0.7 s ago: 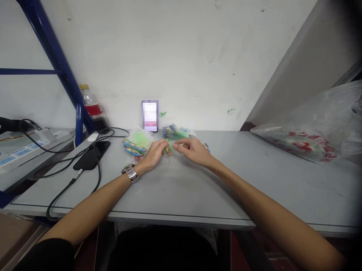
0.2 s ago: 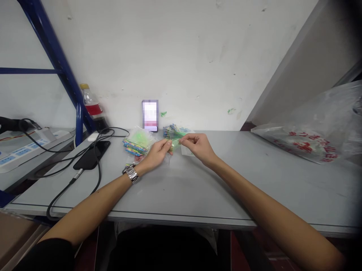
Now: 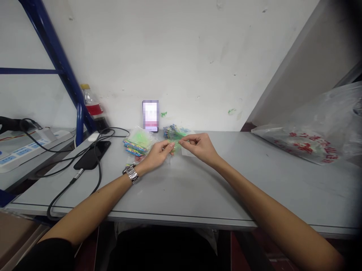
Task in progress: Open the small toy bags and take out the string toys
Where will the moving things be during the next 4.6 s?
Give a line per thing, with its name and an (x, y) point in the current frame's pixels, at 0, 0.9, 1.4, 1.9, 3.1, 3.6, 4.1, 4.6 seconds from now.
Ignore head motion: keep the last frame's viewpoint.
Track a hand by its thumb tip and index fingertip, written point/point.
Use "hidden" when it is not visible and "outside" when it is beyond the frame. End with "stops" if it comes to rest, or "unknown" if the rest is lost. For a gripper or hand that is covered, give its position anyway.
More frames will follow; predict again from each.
small clear bag with green string toy: (176, 148) (186, 150) (190, 150) (189, 151) (191, 149) (181, 148) stops
left hand: (176, 142)/(172, 152) (172, 143)/(172, 146) (160, 150)/(164, 150) (168, 157)/(177, 157) (172, 159)/(174, 155) (178, 154)/(177, 155) (175, 150)/(175, 154) (178, 150)/(177, 155)
right hand: (179, 141)/(180, 146) (190, 145)/(191, 150) (197, 147)/(196, 151) (193, 145)/(193, 150) (196, 143)/(195, 148) (185, 142)/(185, 147) (184, 141)/(185, 147) (183, 144)/(184, 150)

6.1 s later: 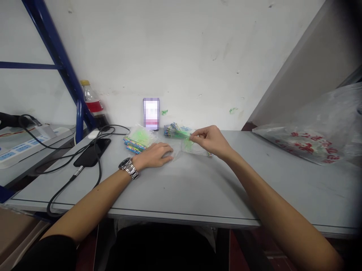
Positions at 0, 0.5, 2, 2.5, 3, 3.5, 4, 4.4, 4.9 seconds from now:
small clear bag with green string toy: (188, 145) (172, 152) (173, 157) (174, 158) (177, 157) (178, 154) (178, 154) (177, 156) (175, 157)
left hand: (173, 158)/(174, 154) (178, 163)/(172, 138) (178, 168)/(172, 137) (178, 168)/(173, 137) (178, 168)/(174, 140) (180, 163)/(174, 141) (174, 160)/(174, 140) (172, 159)/(175, 142) (173, 160)/(174, 144)
right hand: (191, 139)/(190, 144) (176, 146)/(176, 151) (179, 156)/(186, 158) (184, 157)/(184, 159) (178, 148)/(182, 152) (188, 130)/(188, 137) (188, 132)/(191, 136) (182, 140)/(184, 142) (177, 159)/(178, 161)

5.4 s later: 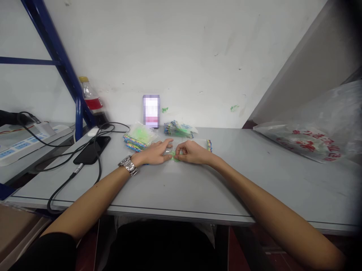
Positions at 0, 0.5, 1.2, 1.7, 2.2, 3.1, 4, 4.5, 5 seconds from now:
left hand: (172, 157)/(174, 142) (176, 159)/(175, 141) (175, 159)/(176, 140) (176, 155)/(175, 140) (179, 164)/(179, 141) (179, 166)/(179, 140) (179, 166)/(176, 136) (179, 166)/(177, 137) (178, 160)/(174, 135)
right hand: (176, 158)/(179, 159) (177, 158)/(178, 159) (177, 145)/(179, 153) (187, 126)/(185, 135) (194, 122)/(187, 130) (180, 140)/(180, 146) (179, 152)/(178, 157) (186, 148)/(185, 151) (190, 151)/(190, 152)

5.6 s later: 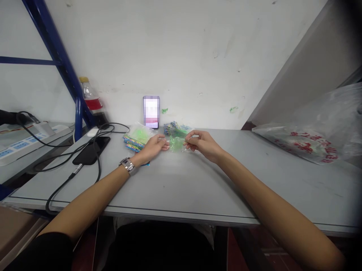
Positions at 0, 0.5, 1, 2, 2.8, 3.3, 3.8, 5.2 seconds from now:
left hand: (168, 139)/(167, 137) (169, 139)/(167, 139) (166, 138)/(167, 135) (165, 137)/(166, 138) (172, 143)/(166, 138) (176, 144)/(169, 135) (178, 147)/(170, 138) (176, 141)/(171, 147)
right hand: (185, 141)/(188, 140) (184, 139)/(188, 138) (184, 140)/(186, 137) (188, 139)/(184, 140) (182, 143)/(186, 140) (181, 143)/(186, 141) (179, 140)/(183, 136) (177, 141)/(177, 146)

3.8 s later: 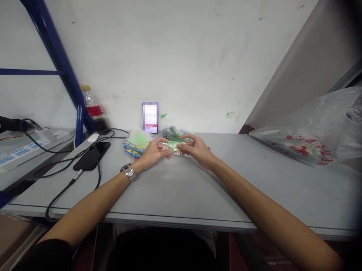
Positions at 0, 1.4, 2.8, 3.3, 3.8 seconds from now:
left hand: (175, 153)/(168, 143) (174, 147)/(169, 152) (165, 142)/(165, 144) (170, 159)/(171, 156) (173, 161)/(167, 160)
right hand: (177, 145)/(180, 141) (175, 147)/(175, 151) (181, 139)/(184, 146) (175, 146)/(177, 152) (182, 141)/(186, 148)

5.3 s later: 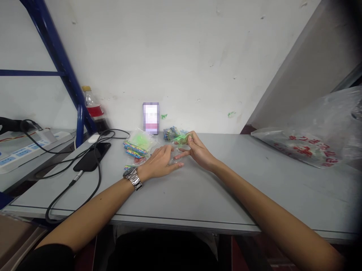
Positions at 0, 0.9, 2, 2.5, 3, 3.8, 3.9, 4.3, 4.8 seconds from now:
small clear bag with green string toy: (180, 147) (180, 151) (179, 150) (179, 153) (176, 154) (176, 159) (177, 161) (178, 156) (178, 155)
left hand: (182, 164)/(175, 155) (173, 162)/(172, 137) (174, 160)/(174, 137) (175, 161)/(175, 139) (176, 161)/(178, 140) (173, 161)/(181, 142) (175, 162)/(181, 143) (171, 161)/(178, 138) (172, 158)/(176, 137)
right hand: (185, 134)/(186, 141) (186, 140)/(191, 145) (177, 146)/(182, 146) (176, 153)/(182, 150) (172, 153)/(176, 160) (169, 158)/(170, 165) (169, 158)/(170, 166) (173, 150)/(173, 156) (174, 150)/(172, 153)

